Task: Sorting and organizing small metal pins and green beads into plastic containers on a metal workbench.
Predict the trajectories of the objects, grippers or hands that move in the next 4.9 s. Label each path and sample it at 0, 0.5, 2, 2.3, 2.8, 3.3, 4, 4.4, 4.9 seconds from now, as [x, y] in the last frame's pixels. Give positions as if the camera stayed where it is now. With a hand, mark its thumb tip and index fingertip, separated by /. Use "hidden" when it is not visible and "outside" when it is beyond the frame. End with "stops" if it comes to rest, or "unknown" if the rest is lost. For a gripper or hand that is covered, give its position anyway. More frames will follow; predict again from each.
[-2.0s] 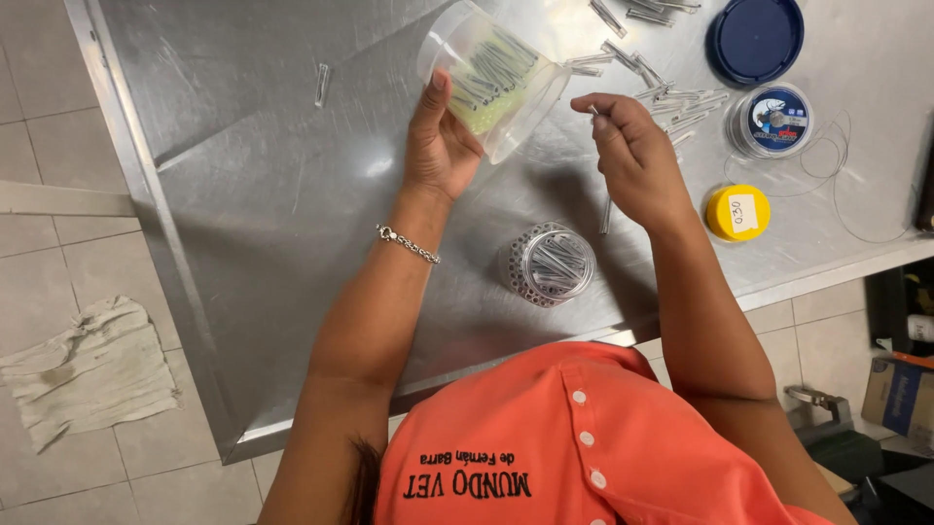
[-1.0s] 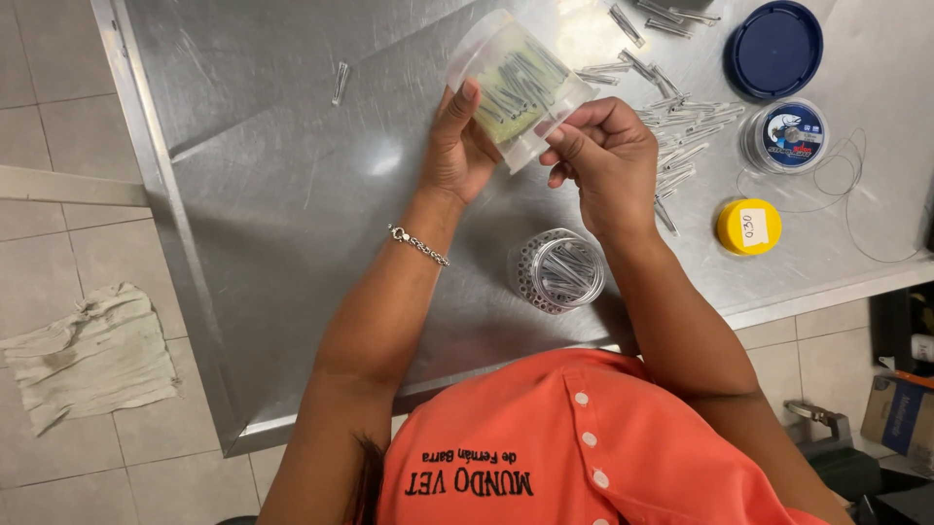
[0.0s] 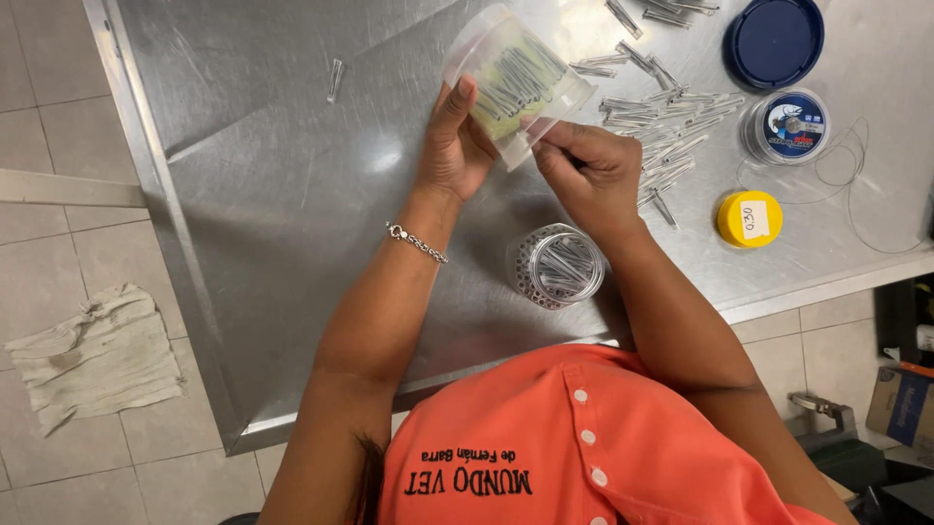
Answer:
metal pin in clear sleeve: [604, 60] [604, 60] [604, 60] [604, 63] [596, 67] [556, 93] hidden hidden hidden
metal pin in clear sleeve: [623, 17] [623, 17] [623, 17] [623, 17] [623, 17] [623, 17] [623, 17] outside [594, 111]
left hand: [473, 79]/[499, 48] [472, 80]/[501, 51] [464, 81]/[496, 57] [464, 83]/[496, 54] [454, 76]/[482, 48] [463, 82]/[494, 50] [462, 75]/[489, 46] stops
right hand: [536, 140]/[533, 121] [533, 144]/[523, 127] [567, 140]/[543, 121] [619, 71]/[614, 61] [611, 85]/[627, 80] [572, 120]/[589, 117] [671, 29]/[665, 25] [635, 6]/[644, 14] [591, 136]/[616, 133]

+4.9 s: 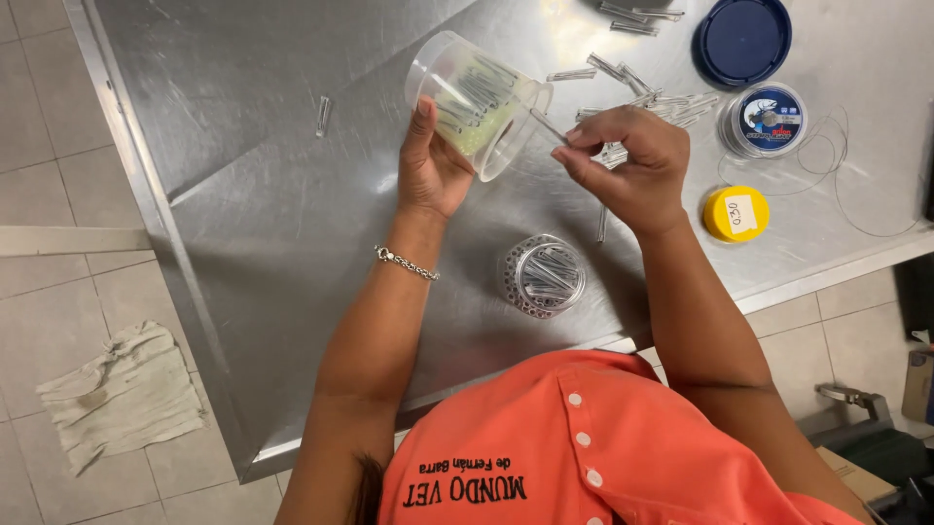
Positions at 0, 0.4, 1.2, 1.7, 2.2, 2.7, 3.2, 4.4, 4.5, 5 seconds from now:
clear plastic tub of green beads and pins: [477, 104] [510, 119] [515, 126] [510, 122] [507, 120] [499, 114] [495, 107] [507, 117] [506, 115] [498, 116]
metal pin in clear sleeve: [550, 127] [575, 148] hidden hidden hidden hidden hidden hidden hidden hidden
metal pin in clear sleeve: [632, 28] [632, 28] [632, 28] [617, 43] [608, 53] [650, 65] [596, 92] [549, 124] hidden hidden
left hand: [427, 101]/[454, 71] [462, 105]/[474, 82] [472, 114]/[484, 83] [458, 115]/[487, 83] [455, 117]/[483, 83] [451, 112]/[474, 78] [447, 108]/[471, 80] [461, 112]/[489, 82] [450, 109]/[485, 81] [435, 108]/[478, 79]
right hand: [558, 148]/[580, 143] [561, 153]/[577, 150] [566, 158]/[560, 133] [650, 23]/[649, 23] [629, 43]/[625, 40] [650, 36]/[655, 6] [614, 100]/[624, 104] [557, 123]/[578, 128] [573, 119]/[597, 124] outside/[691, 10]

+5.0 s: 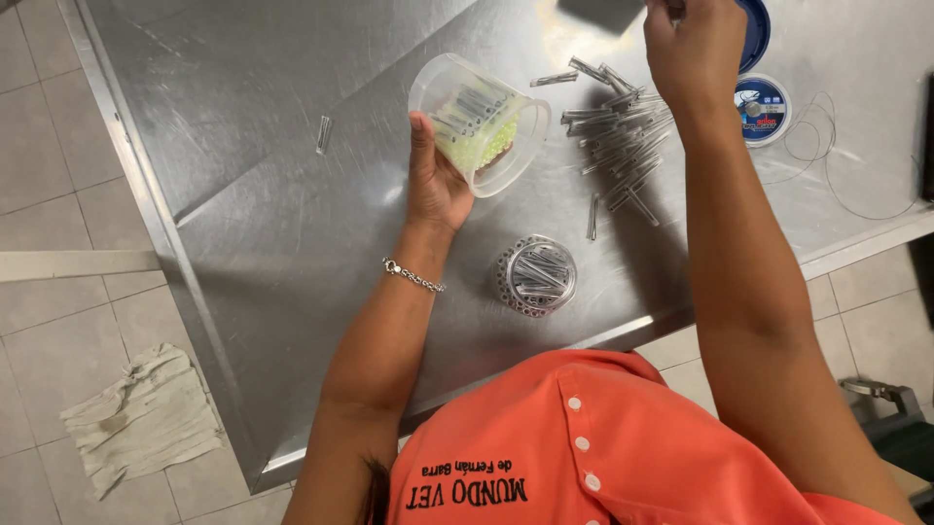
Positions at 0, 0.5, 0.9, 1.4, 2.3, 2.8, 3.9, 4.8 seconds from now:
metal pin in clear sleeve: hidden hidden [598, 37] [543, 129] [499, 155] hidden hidden hidden
metal pin in clear sleeve: hidden hidden hidden [614, 75] [614, 75] [614, 75] [527, 133] hidden
left hand: [414, 118]/[457, 89] [399, 119]/[454, 89] [399, 114]/[447, 87] [403, 106]/[452, 86] [433, 112]/[466, 94] [436, 124]/[473, 90] [436, 113]/[452, 89] [433, 113]/[450, 89]
right hand: outside/[660, 9] [639, 14]/[637, 6] [594, 55]/[614, 33] [562, 135]/[546, 122] [518, 152]/[527, 144] [631, 69]/[640, 46] [532, 141]/[534, 135] [520, 141]/[527, 135]

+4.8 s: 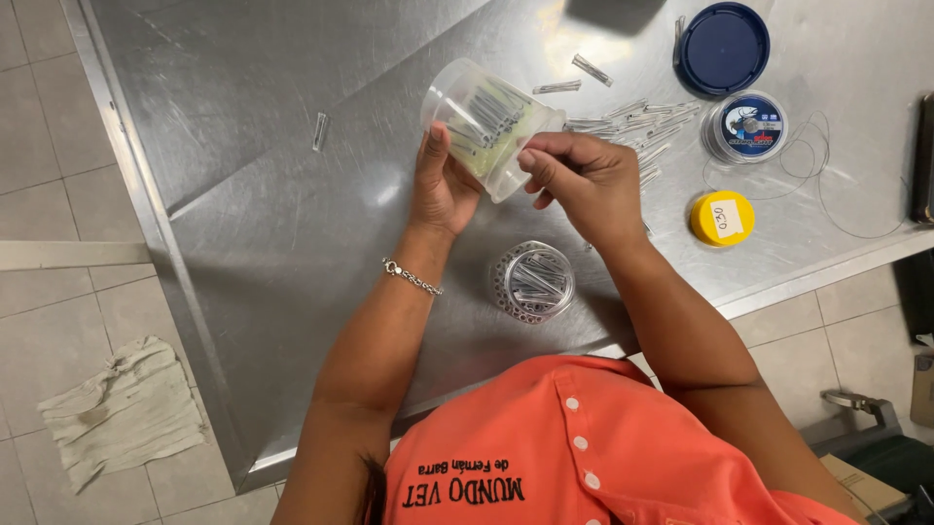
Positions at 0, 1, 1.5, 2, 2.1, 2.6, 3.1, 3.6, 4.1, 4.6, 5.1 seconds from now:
metal pin in clear sleeve: [591, 69] [595, 92] [538, 113] hidden hidden hidden hidden hidden hidden hidden hidden
metal pin in clear sleeve: [556, 88] [556, 88] [556, 88] [556, 88] [556, 88] [556, 88] [556, 88] [586, 81] [519, 119] hidden hidden
left hand: [440, 118]/[457, 94] [429, 124]/[462, 91] [413, 106]/[457, 88] [436, 115]/[474, 94] [443, 117]/[478, 96] [430, 119]/[469, 93] [421, 120]/[465, 91] [415, 121]/[466, 88] [415, 118]/[474, 88] [418, 120]/[484, 94] [426, 117]/[497, 96]
right hand: [527, 149]/[534, 144] [583, 98]/[593, 90] [549, 136]/[562, 129] [535, 139]/[543, 139] [539, 136]/[551, 137] [574, 132]/[570, 129] [619, 100]/[611, 83] [600, 95]/[594, 84] [519, 129]/[537, 134] [514, 136]/[510, 124] [520, 121]/[515, 122]

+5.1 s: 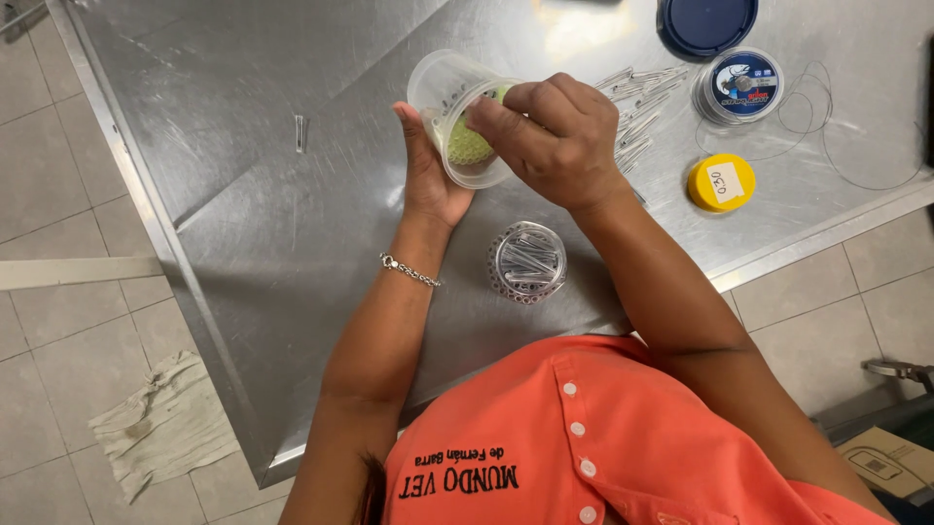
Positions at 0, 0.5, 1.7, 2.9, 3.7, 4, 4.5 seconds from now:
clear plastic tub of green beads and pins: [467, 120] [500, 138] [507, 129] [490, 149] stops
metal pin in clear sleeve: [585, 205] [585, 205] [589, 185] [515, 119] [508, 103] stops
left hand: [397, 108]/[468, 81] [436, 98]/[507, 110] [504, 193]/[461, 68] [506, 219]/[475, 118] [513, 244]/[500, 124] [516, 234]/[490, 130] [516, 222]/[495, 124]
right hand: [485, 101]/[479, 102] [536, 96]/[528, 78] [586, 191]/[605, 177] [530, 122]/[535, 115] [529, 108]/[527, 114] stops

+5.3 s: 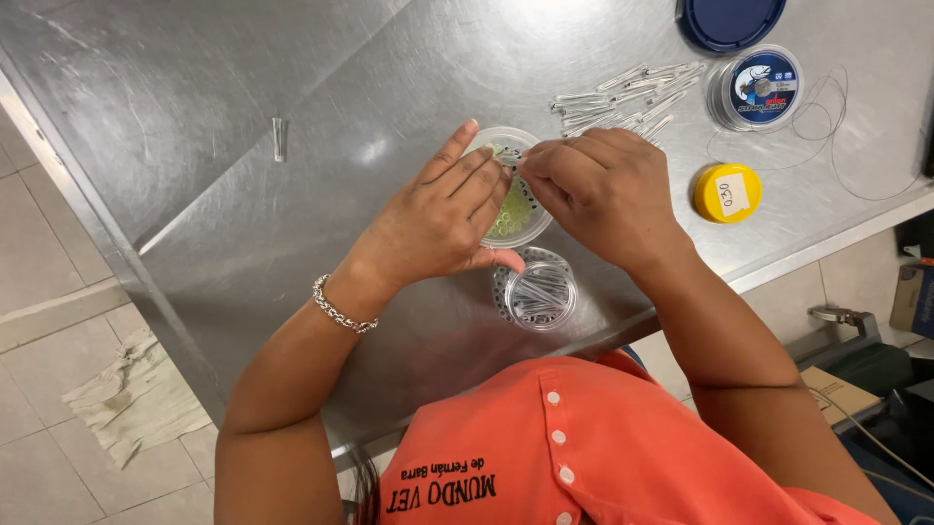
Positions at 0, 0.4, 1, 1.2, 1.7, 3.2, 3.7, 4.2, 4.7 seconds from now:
metal pin in clear sleeve: hidden hidden hidden [572, 89] [524, 177] [524, 181] [520, 181] hidden hidden
left hand: [537, 279]/[504, 175] [536, 282]/[502, 177] [538, 282]/[508, 177] [536, 284]/[508, 177] [537, 279]/[505, 180] [535, 268]/[508, 193] [533, 270]/[509, 196] [537, 271]/[509, 193] [536, 268]/[517, 184]
right hand: [533, 158]/[530, 172] [604, 128]/[557, 117] [593, 94]/[573, 86] [595, 96]/[581, 81] [550, 170]/[537, 157] [544, 163]/[542, 174] [545, 165]/[539, 176] [537, 191]/[521, 181] [609, 144]/[597, 139]

